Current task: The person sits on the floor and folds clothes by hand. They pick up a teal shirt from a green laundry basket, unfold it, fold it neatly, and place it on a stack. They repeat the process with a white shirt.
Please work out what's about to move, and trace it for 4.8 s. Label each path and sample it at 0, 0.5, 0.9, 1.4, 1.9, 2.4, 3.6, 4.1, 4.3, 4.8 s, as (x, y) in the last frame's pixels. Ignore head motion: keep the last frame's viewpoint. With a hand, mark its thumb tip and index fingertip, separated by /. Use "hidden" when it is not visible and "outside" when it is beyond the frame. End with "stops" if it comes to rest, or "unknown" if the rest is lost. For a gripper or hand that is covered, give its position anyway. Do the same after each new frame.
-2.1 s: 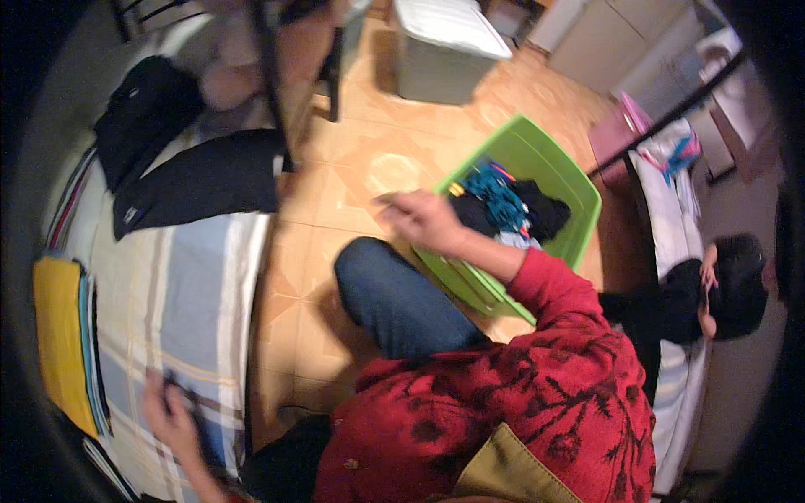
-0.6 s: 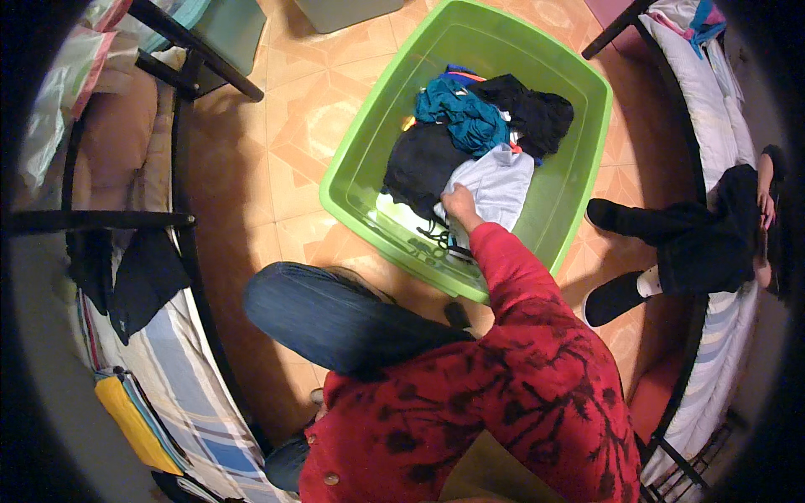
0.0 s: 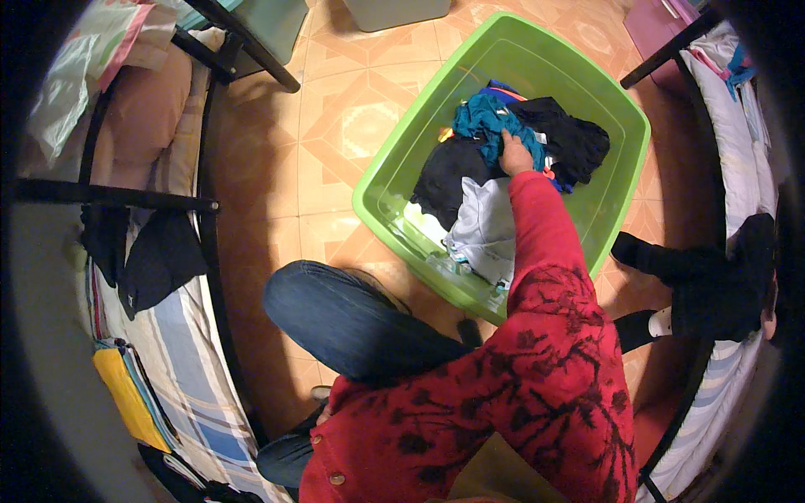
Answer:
teal sleeveless shirt: (496, 128) (501, 145) (408, 240) (351, 352) (314, 361) (247, 412) (152, 414) (161, 396) (149, 367) (182, 427)
left hand: (338, 402)/(336, 400) (335, 393)/(334, 389) (301, 382)/(306, 373) (323, 403)/(285, 386) (234, 408)/(239, 387) (191, 446)/(187, 429) (149, 486)/(144, 473) (149, 487)/(147, 474) (159, 481)/(157, 470) (163, 443)/(116, 435)
right hand: (503, 151)/(504, 129) (471, 175)/(467, 194) (340, 309)/(354, 306) (327, 494)/(315, 481) (428, 295)/(405, 250) (293, 295)/(292, 291) (45, 227)/(46, 224) (63, 196)/(67, 197) (44, 232)/(45, 235) (106, 422)/(104, 411)

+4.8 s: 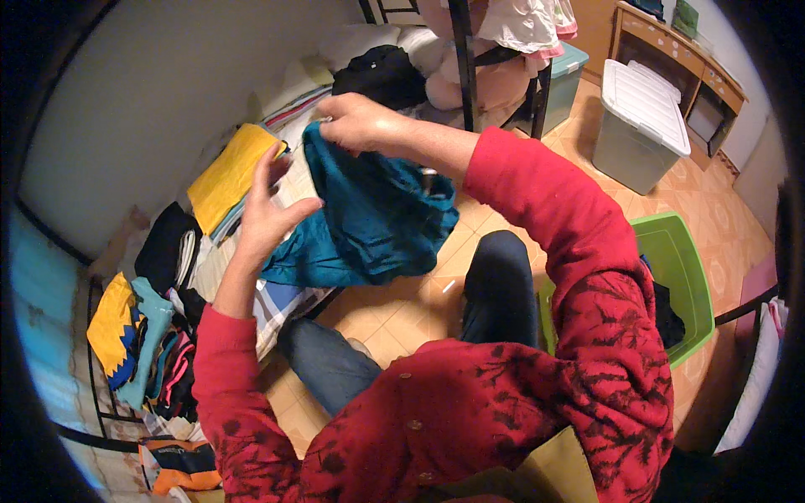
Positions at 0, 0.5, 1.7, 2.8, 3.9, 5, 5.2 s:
teal sleeveless shirt: (365, 216) (337, 237) (364, 244) (303, 245) (306, 203) (316, 200) (340, 190)
left hand: (313, 205)/(277, 149) (303, 143)/(305, 150) (290, 137)/(301, 140) (181, 132)/(203, 131) (165, 175)/(178, 180) (193, 148)/(200, 151) (243, 149)/(247, 133)
right hand: (321, 131)/(314, 130) (412, 263)/(401, 174) (330, 178)/(333, 156) (363, 209)/(340, 236) (352, 81)/(375, 57) (389, 49)/(385, 66) (402, 64)/(404, 76)

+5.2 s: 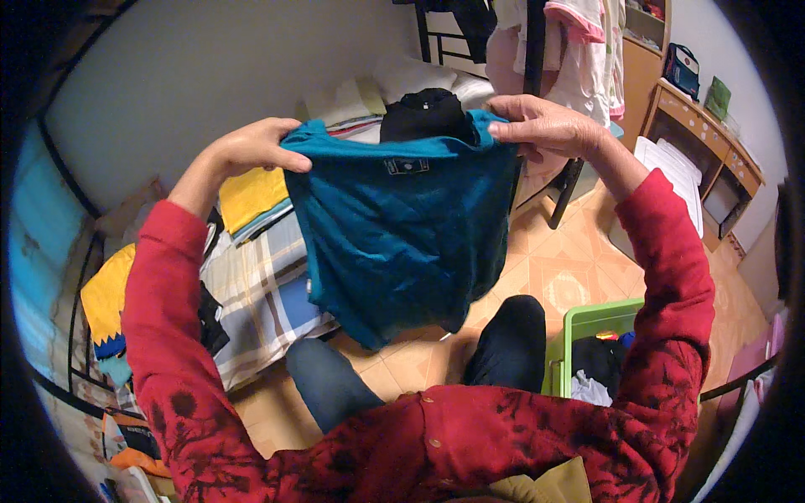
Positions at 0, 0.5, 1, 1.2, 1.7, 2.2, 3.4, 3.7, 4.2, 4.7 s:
teal sleeveless shirt: (400, 233) (409, 75) (351, 235) (344, 261) (345, 268) (330, 268) (339, 262) (360, 264) (357, 259) (349, 259)
left hand: (308, 165)/(310, 148) (214, 12)/(213, 11) (231, 279)/(233, 271) (222, 294)/(228, 300) (257, 309)/(247, 315) (234, 292)/(215, 293) (237, 266)/(230, 269) (237, 269)/(226, 260) (315, 334)/(315, 335) (331, 335)/(332, 343)

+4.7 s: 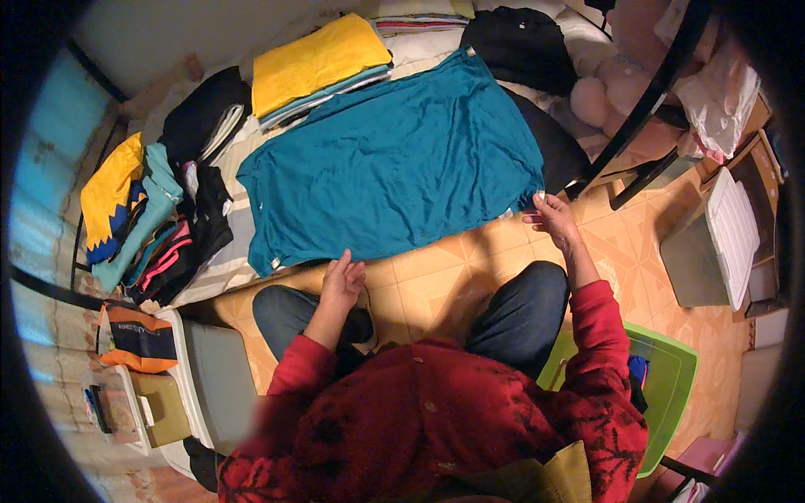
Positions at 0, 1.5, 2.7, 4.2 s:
left hand: (347, 251)/(346, 258) (371, 271)/(365, 264) (313, 204)/(328, 203) (341, 210)/(328, 209)
right hand: (535, 194)/(533, 201) (540, 207)/(545, 217) (531, 138)/(538, 131) (533, 131)/(547, 139)

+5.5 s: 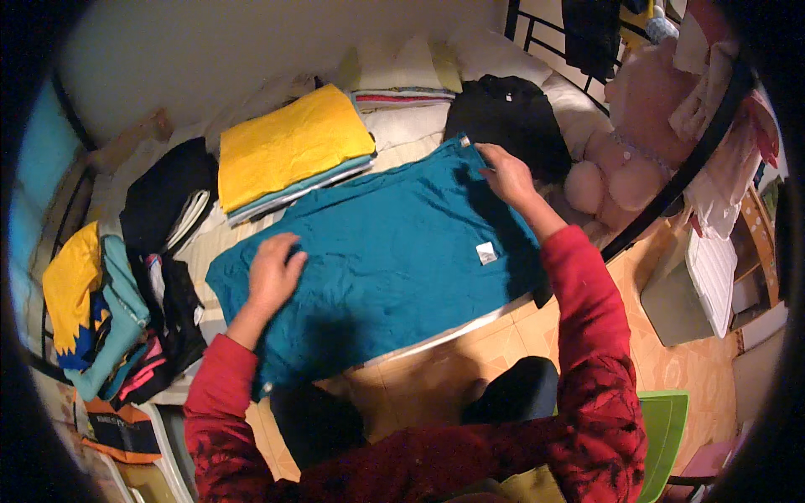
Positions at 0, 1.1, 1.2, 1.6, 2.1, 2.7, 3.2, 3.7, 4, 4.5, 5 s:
left hand: (303, 260)/(296, 243) (275, 224)/(264, 224) (283, 222)/(273, 218) (373, 271)/(376, 238) (375, 274)/(379, 239) (377, 266)/(375, 236) (304, 214)/(294, 210) (307, 217)/(303, 202) (297, 204)/(296, 197) (296, 208)/(292, 198) (303, 258)/(305, 255)
right hand: (483, 174)/(477, 148) (477, 150)/(486, 146) (479, 163)/(494, 167) (483, 186)/(493, 179) (481, 167)/(474, 158) (463, 155)/(453, 146) (450, 150)/(441, 146) (458, 149)/(448, 144) (449, 165)/(450, 148) (464, 165)/(459, 157) (481, 190)/(470, 177)

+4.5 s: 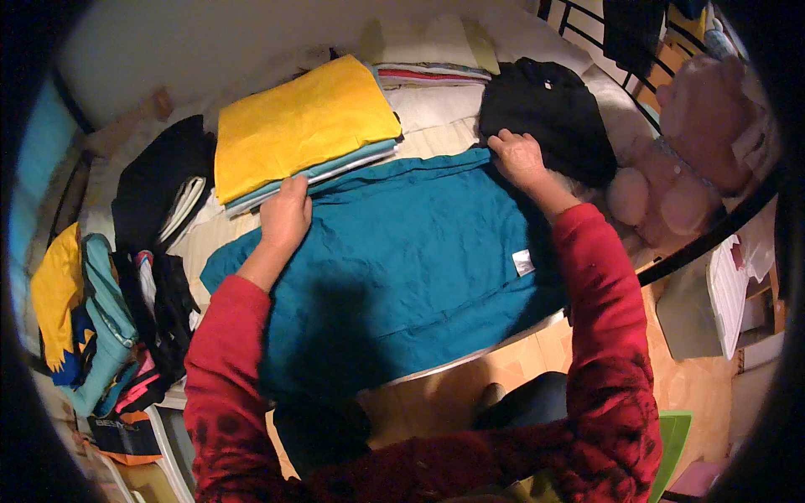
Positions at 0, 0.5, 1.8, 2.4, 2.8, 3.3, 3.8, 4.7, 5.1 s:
teal sleeveless shirt: (387, 270) (389, 276) (389, 285) (393, 284) (395, 274) (400, 253) stops
left hand: (304, 198)/(301, 187) (312, 258)/(314, 256) (326, 276)/(328, 263) (332, 276)/(325, 266) (298, 275)/(293, 248) (346, 279)/(330, 253) (353, 280)/(331, 255) (359, 288)/(334, 262) (360, 289)/(337, 263)
right hand: (499, 157)/(494, 148) (517, 187)/(508, 171) (516, 209)/(504, 170) (534, 173)/(526, 164) (563, 273)/(566, 256) (537, 335)/(543, 337) (523, 337)/(532, 334) (528, 353)/(534, 342) (529, 351)/(537, 340)

